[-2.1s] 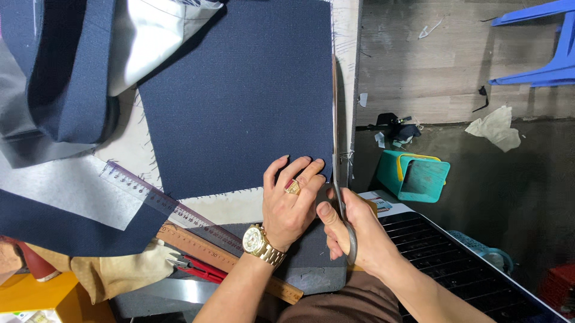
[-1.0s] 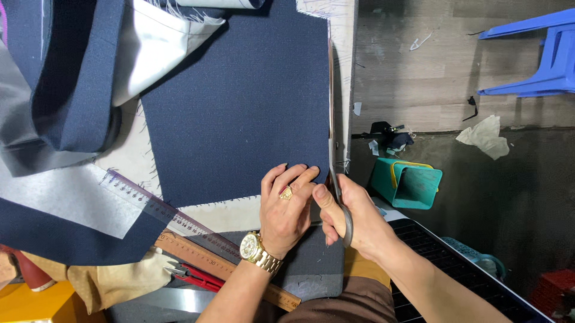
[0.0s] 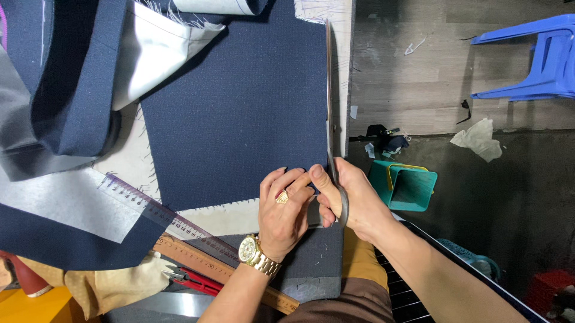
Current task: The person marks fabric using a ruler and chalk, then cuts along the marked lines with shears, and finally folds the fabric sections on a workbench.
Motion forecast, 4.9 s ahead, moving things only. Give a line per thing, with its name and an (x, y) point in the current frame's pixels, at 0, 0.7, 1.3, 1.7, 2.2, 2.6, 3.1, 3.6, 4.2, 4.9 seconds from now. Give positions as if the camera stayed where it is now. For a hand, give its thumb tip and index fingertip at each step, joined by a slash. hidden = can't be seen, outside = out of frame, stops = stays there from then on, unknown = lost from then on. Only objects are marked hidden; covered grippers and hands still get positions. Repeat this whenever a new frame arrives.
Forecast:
large metal tailor's shears: (330, 135) (409, 168) outside outside hidden hidden hidden hidden hidden hidden
unfinished navy jacket with lining: (81, 74) (81, 74) (81, 74) (81, 74) outside outside outside outside outside (174, 3)
left hand: (312, 192)/(313, 191) (315, 193)/(312, 186) (301, 190)/(297, 171) (303, 177)/(303, 160) outside (214, 71)/(175, 8) (241, 174)/(225, 194) (247, 162)/(250, 178) (254, 160)/(261, 178) (248, 164)/(253, 180)
right hand: (311, 163)/(315, 185) (378, 168)/(371, 187) (364, 65)/(369, 63) (402, 3)/(417, 13) outside outside outside outside outside outside

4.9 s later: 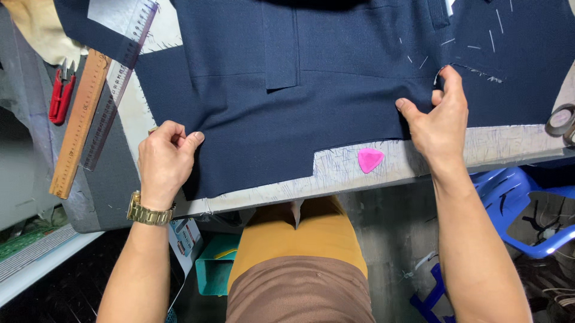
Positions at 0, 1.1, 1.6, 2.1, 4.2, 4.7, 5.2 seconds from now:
large metal tailor's shears: (564, 122) hidden hidden hidden hidden (339, 214) (339, 214)
unfinished navy jacket with lining: (310, 67) (309, 84) (309, 86) (310, 87) (299, 102) stops
left hand: (200, 136)/(185, 142) (199, 134)/(187, 137) (199, 136)/(187, 141) (234, 147)/(228, 136) (251, 151)/(258, 148) (248, 147)/(256, 142) (230, 138)/(244, 138)

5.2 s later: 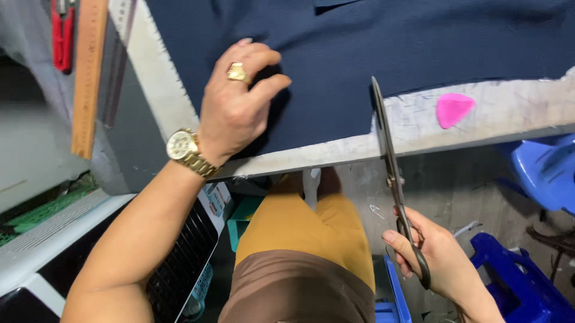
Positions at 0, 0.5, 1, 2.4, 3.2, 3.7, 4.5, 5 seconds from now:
large metal tailor's shears: (394, 181) (393, 198) (375, 225) (363, 213) (359, 207) stops
left hand: (267, 79)/(285, 80) (293, 97)/(305, 94) (327, 118)/(337, 114) (335, 129)/(338, 118) (320, 116)/(324, 101) stops
right hand: (386, 235)/(382, 220) (385, 253)/(382, 229) (366, 277)/(362, 252) (352, 262)/(344, 250) (341, 255)/(341, 236) (337, 250)/(336, 237) (339, 248)/(337, 245) (340, 246)/(338, 246)

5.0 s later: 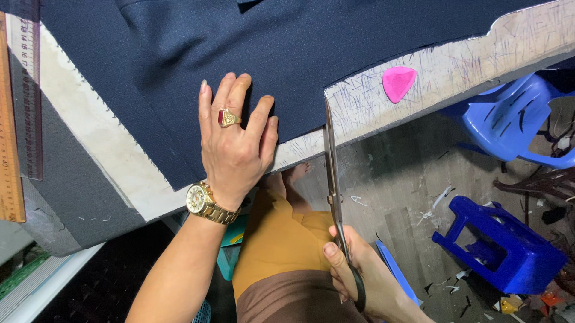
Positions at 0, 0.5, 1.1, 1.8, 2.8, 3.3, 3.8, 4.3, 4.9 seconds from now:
large metal tailor's shears: (334, 198) (334, 195) (333, 194) (333, 192) (342, 198) (419, 152) (430, 116) (428, 113) (468, 129)
left hand: (270, 115)/(270, 101) (271, 115)/(270, 100) (271, 114)/(271, 100) (271, 113)/(270, 100) (270, 109)/(270, 96) (272, 107)/(269, 94) (275, 109)/(272, 95) (275, 111)/(272, 97) (358, 119)/(351, 108)
right hand: (326, 244)/(325, 245) (327, 244)/(324, 240) (323, 239)/(322, 237) (321, 236)/(323, 238) (344, 246)/(339, 246) (456, 204)/(465, 206) (481, 156)/(472, 151) (477, 153)/(481, 145) (527, 176)/(500, 171)

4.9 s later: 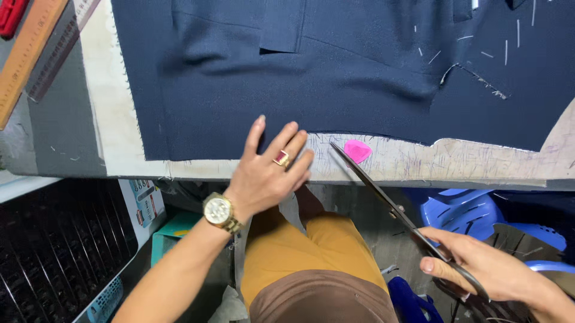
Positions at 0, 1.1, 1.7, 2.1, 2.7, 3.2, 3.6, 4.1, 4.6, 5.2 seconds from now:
large metal tailor's shears: (395, 211) (401, 220) (367, 227) (345, 214) (336, 211) stops
left hand: (309, 166)/(308, 157) (325, 201)/(324, 186) (291, 136)/(305, 131) (299, 121)/(314, 121) stops
right hand: (418, 263)/(408, 254) (414, 273)/(395, 260) (370, 278)/(354, 272) (339, 268)/(327, 261) (321, 263)/(318, 258) stops

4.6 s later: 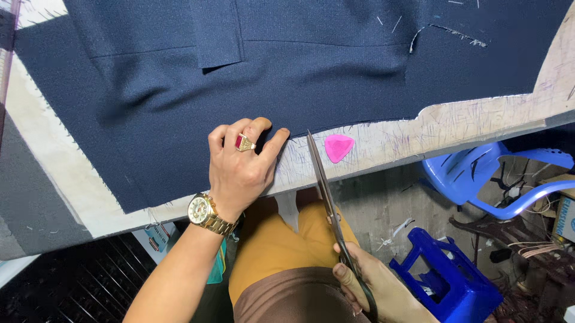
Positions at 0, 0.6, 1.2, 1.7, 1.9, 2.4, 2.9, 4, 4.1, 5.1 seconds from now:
large metal tailor's shears: (332, 218) (333, 218) (333, 219) (332, 218) (332, 218) (332, 218) (544, 170) outside stops
unfinished navy jacket with lining: (254, 63) (254, 63) (254, 63) (254, 63) (254, 63) (254, 63) (254, 63) outside outside outside
pink triangular tailor's chalk: (338, 148) (338, 148) (338, 148) (338, 148) (338, 148) (338, 148) (338, 148) (338, 148) (338, 148) (347, 161)
left hand: (271, 136)/(285, 132) (271, 137)/(284, 130) (249, 146)/(262, 121) (248, 146)/(261, 120) (248, 146)/(261, 119) (249, 146)/(262, 119) (264, 142)/(284, 135) unknown
right hand: (334, 268)/(329, 261) (334, 268)/(329, 259) (334, 268)/(328, 259) (333, 267)/(328, 259) (334, 269)/(329, 255) (330, 266)/(329, 257) (471, 195)/(471, 205) (415, 120)/(411, 117) (393, 118)/(390, 114) (317, 122)/(298, 97)

